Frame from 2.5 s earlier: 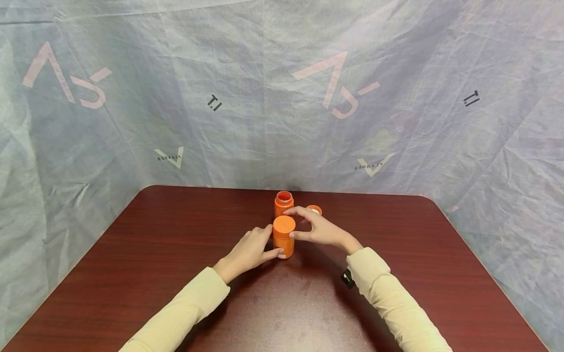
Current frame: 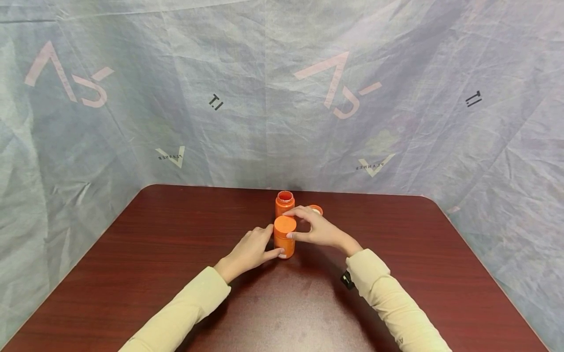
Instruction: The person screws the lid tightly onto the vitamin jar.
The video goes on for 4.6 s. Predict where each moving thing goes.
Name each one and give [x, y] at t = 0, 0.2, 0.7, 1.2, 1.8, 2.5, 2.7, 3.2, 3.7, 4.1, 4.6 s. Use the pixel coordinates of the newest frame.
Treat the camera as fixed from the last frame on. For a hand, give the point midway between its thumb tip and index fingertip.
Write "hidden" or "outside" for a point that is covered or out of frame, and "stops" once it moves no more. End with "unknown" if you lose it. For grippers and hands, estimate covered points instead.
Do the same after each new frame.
orange vitamin jar: [284, 244] [284, 244] [285, 246] [284, 245] [284, 244] [276, 238] [272, 236] [265, 232] [256, 226] [251, 221] [248, 217]
orange screw lid: [285, 225] [285, 224] [286, 225] [285, 225] [285, 223] [276, 219] [271, 217] [264, 213] [255, 208] [249, 203] [247, 200]
left hand: [282, 242] [281, 242] [280, 243] [280, 243] [280, 242] [273, 237] [269, 236] [261, 232] [252, 226] [247, 222] [245, 218]
right hand: [286, 228] [286, 228] [286, 229] [286, 229] [286, 227] [297, 220] [302, 217] [311, 213] [315, 214] stops

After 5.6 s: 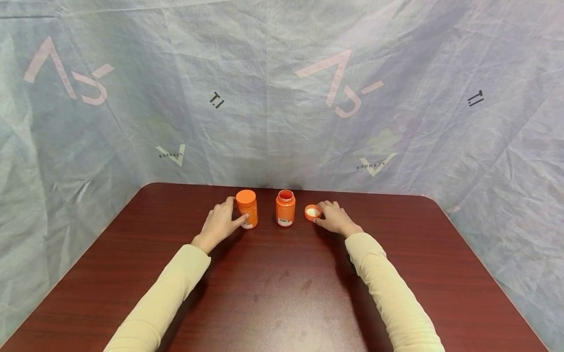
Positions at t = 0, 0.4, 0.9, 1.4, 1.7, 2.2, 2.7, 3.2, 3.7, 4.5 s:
left hand: [242, 208] [243, 200] [251, 196] [254, 194] [260, 194] [271, 198] [278, 201] [282, 200] [285, 199] [287, 204]

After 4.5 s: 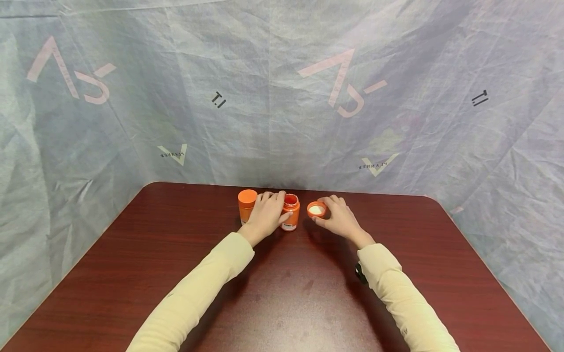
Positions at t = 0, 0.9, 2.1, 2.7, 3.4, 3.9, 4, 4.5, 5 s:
orange vitamin jar: [291, 212] [293, 222] [294, 228] stops
orange screw lid with white liner: [316, 209] [318, 209] [313, 214] [312, 214] [312, 214] [311, 214] [311, 214] [309, 212] [304, 211]
left hand: [289, 204] [292, 212] [292, 220] [292, 223] [290, 229] stops

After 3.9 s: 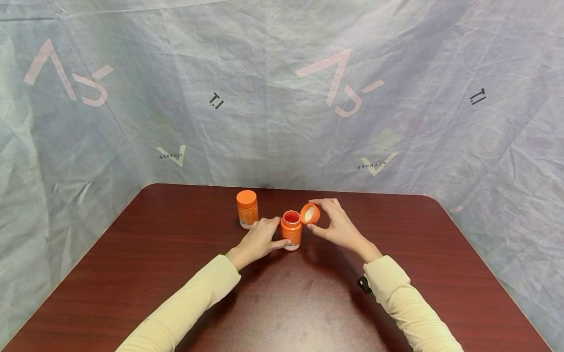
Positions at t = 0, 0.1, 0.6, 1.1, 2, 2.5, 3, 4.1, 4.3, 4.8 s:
orange screw lid with white liner: [309, 214] [309, 214] [308, 212] [303, 211] [297, 211] [295, 212] [293, 214] stops
right hand: [309, 215] [309, 215] [307, 213] [304, 212] [298, 214] [295, 215] [294, 217] [292, 221] [293, 220] [296, 218]

